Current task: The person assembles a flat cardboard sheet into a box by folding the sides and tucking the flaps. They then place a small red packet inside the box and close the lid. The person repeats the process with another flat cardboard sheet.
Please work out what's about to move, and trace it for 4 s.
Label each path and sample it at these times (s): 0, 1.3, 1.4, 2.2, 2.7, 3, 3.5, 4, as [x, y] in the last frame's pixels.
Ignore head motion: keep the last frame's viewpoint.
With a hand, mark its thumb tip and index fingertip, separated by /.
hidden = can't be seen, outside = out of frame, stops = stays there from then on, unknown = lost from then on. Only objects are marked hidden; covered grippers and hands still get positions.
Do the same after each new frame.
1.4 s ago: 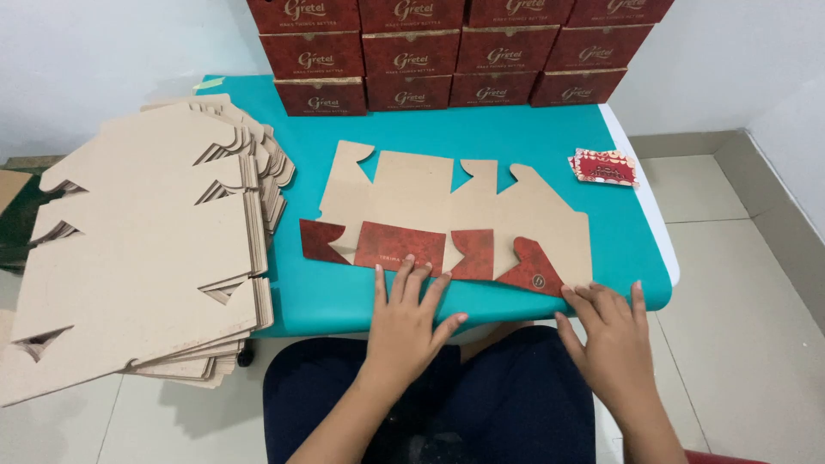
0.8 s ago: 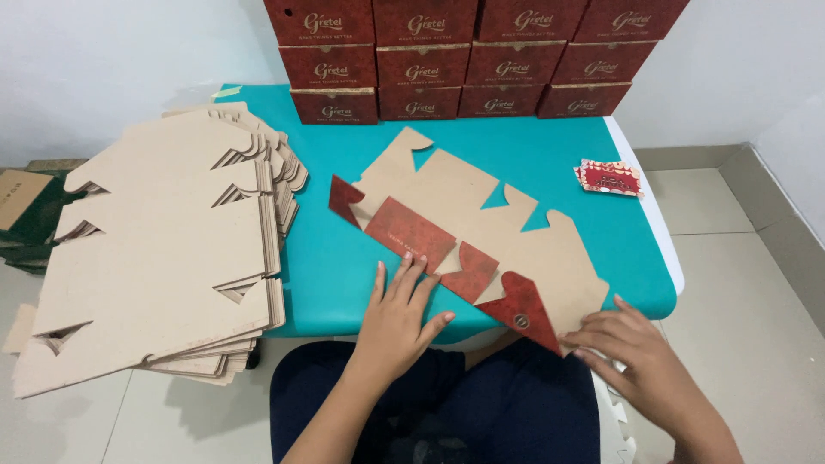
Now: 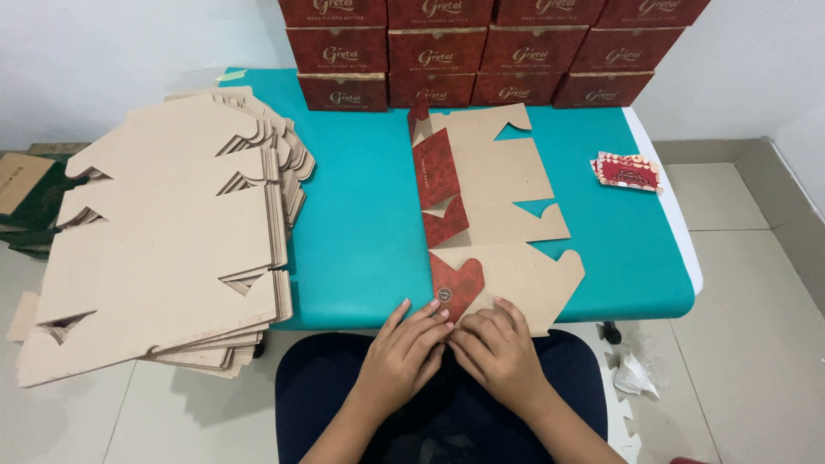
red and brown cardboard box: [490, 217] [493, 221] [488, 225] [475, 236] [486, 234] [487, 235] stops
left hand: [443, 341]/[452, 328] [447, 333]/[451, 334] [435, 337]/[435, 334] [333, 258]/[329, 235] [352, 277]/[339, 267] [355, 274]/[349, 270] [376, 287]/[361, 275] [391, 298]/[384, 262]
right hand: [452, 339]/[454, 334] [531, 326]/[520, 313] [546, 319]/[528, 302] [407, 298]/[396, 289] [392, 264]/[410, 220] [411, 252]/[417, 238] [391, 264]/[405, 265] [401, 282]/[394, 268]

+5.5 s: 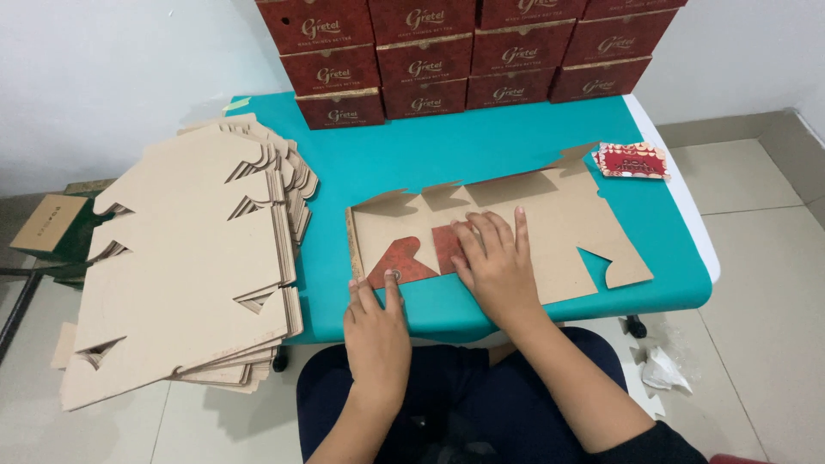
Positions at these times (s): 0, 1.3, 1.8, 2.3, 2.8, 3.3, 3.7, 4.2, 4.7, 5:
red and brown cardboard box: [492, 236] [491, 235] [489, 235] [487, 237] [478, 231] [475, 229] [477, 234] [488, 224] [483, 218] [481, 220]
left hand: [398, 303]/[387, 272] [459, 311]/[440, 269] [483, 322]/[452, 269] [472, 335]/[452, 267] [471, 335]/[443, 261] [477, 328]/[441, 251] [488, 328]/[444, 249] [506, 324]/[469, 246] [486, 271]/[467, 245] [493, 267]/[463, 249]
right hand: [456, 253]/[457, 226] [455, 308]/[453, 270] [474, 307]/[461, 277] [469, 322]/[462, 284] [468, 329]/[459, 281] [471, 321]/[460, 278] [489, 323]/[463, 281] [534, 309]/[523, 270] [538, 231]/[536, 215] [534, 251]/[524, 241]

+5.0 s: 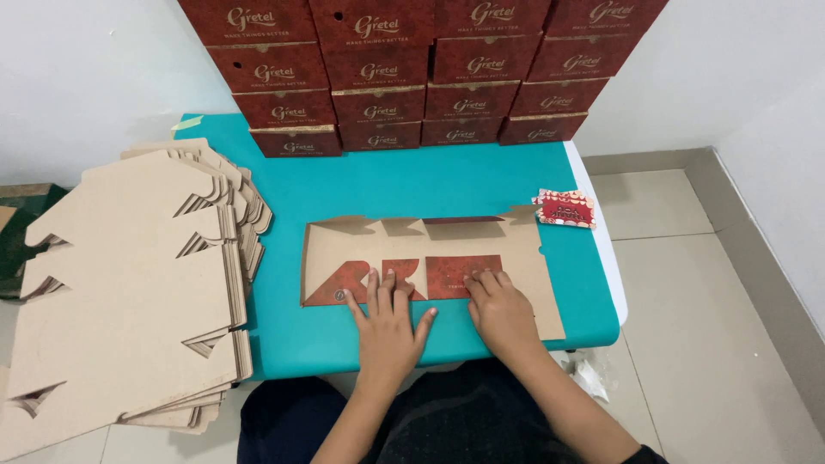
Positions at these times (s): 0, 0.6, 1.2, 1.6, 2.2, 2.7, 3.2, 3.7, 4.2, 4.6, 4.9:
red and brown cardboard box: [427, 264] [425, 266] [426, 267] [424, 267] [423, 264] [425, 260] [423, 259] [395, 216] [392, 211] [395, 203] [397, 204]
left hand: [435, 311]/[409, 291] [439, 325]/[440, 292] [440, 323]/[439, 293] [438, 325]/[439, 293] [439, 323]/[438, 296] [441, 321]/[434, 286] [434, 315]/[424, 293] [409, 253]/[414, 222] [430, 236]/[425, 222] [429, 231]/[431, 207] [433, 238]/[432, 213]
right hand: [473, 294]/[465, 283] [467, 306]/[472, 290] [444, 327]/[441, 298] [521, 345]/[501, 314] [536, 301]/[538, 266] [530, 287]/[561, 252] [532, 296]/[520, 298] [485, 235]/[472, 220] [464, 225]/[464, 209] [474, 221]/[475, 216] [473, 222]/[475, 216]

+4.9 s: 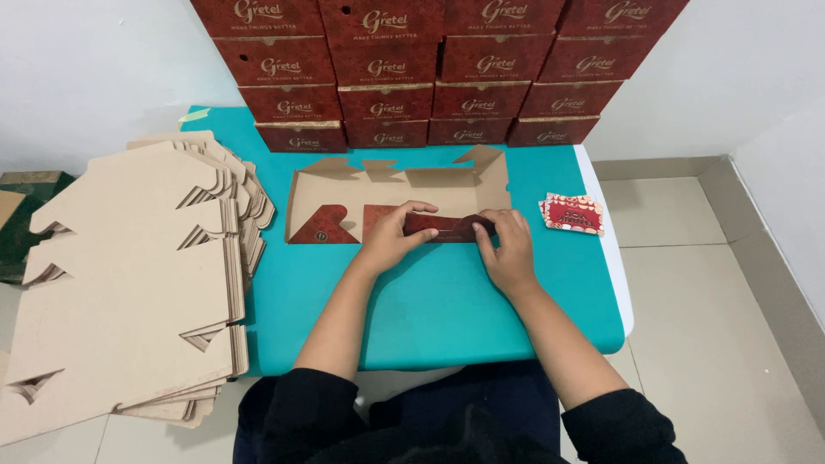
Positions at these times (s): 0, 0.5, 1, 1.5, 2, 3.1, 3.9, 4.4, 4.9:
red and brown cardboard box: [400, 202] [395, 202] [391, 202] [390, 202] [390, 200] [404, 191] [406, 188] [412, 197] [439, 231]
left hand: [435, 238]/[435, 212] [437, 237]/[438, 213] [436, 238]/[437, 214] [361, 210]/[368, 181] [370, 223]/[360, 215] [414, 225]/[412, 221] [439, 224]/[439, 223] [412, 228]/[414, 231] [389, 222]/[393, 231]
right hand: [476, 223]/[479, 217] [466, 228]/[464, 216] [459, 229]/[450, 214] [464, 229]/[452, 214] [464, 227]/[452, 216] [461, 230]/[453, 222] [460, 231]/[450, 222] [539, 206]/[538, 192] [494, 215]/[492, 193]

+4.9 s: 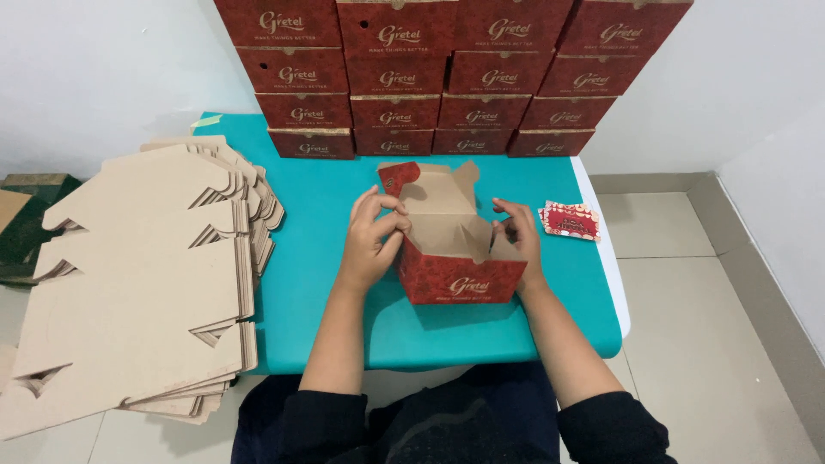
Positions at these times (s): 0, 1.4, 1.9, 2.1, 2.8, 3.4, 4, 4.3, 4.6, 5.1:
red and brown cardboard box: [447, 235] [483, 194] [482, 197] [477, 197] [476, 194] [478, 193] [476, 197] [480, 198] [480, 196] [473, 192]
left hand: [401, 224]/[405, 233] [425, 244]/[427, 191] [417, 236]/[428, 202] [428, 246]/[434, 197] [439, 244]/[440, 236] [444, 245]/[445, 236] [444, 245]/[447, 233] [445, 244]/[449, 235] [444, 244]/[448, 235] [443, 246]/[442, 232]
right hand: [498, 221]/[497, 200] [473, 247]/[466, 237] [481, 251]/[478, 237] [486, 247]/[483, 232] [480, 230]/[480, 221] [474, 235]/[470, 227] [481, 234]/[467, 230] [474, 237]/[461, 232] [471, 236]/[458, 233] [468, 232]/[464, 227]

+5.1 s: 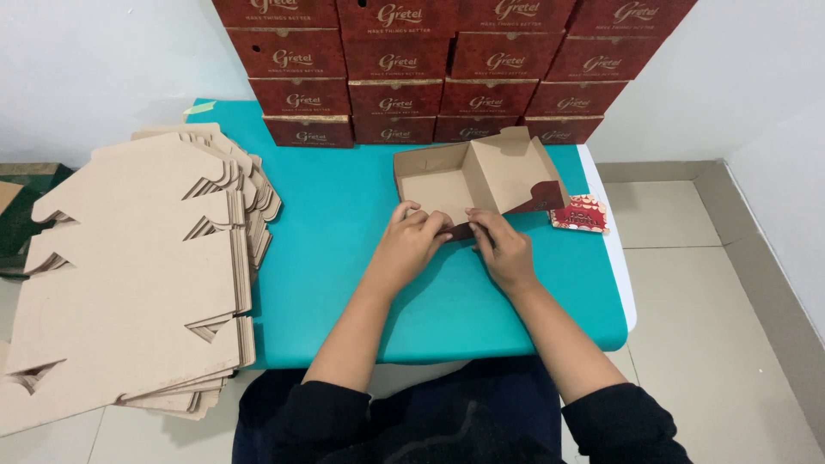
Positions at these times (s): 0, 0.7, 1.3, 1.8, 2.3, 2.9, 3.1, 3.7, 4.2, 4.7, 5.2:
red and brown cardboard box: [477, 183] [480, 185] [483, 184] [485, 185] [447, 211] [424, 206] [425, 207] [423, 205] [430, 201] [433, 193] [454, 190]
red thank-you card: [579, 215] [579, 215] [579, 215] [579, 215] [579, 215] [592, 211] [581, 211] [595, 211] [427, 232] stops
left hand: [445, 238]/[445, 224] [434, 234]/[434, 224] [437, 228]/[438, 225] [447, 232]/[443, 229] [363, 179]/[358, 177] [383, 204]/[388, 183] [387, 202]/[392, 180] [369, 192]/[376, 180] [378, 183]/[386, 173] [385, 181]/[389, 168] [402, 192]/[402, 164]
right hand: [472, 224]/[467, 219] [469, 223]/[464, 217] [476, 228]/[464, 223] [473, 230]/[461, 223] [480, 230]/[478, 224] [549, 231]/[549, 202] [579, 236]/[571, 217] [589, 223]/[589, 215] [443, 232]/[433, 223] [527, 160]/[528, 148] [510, 174]/[510, 156]

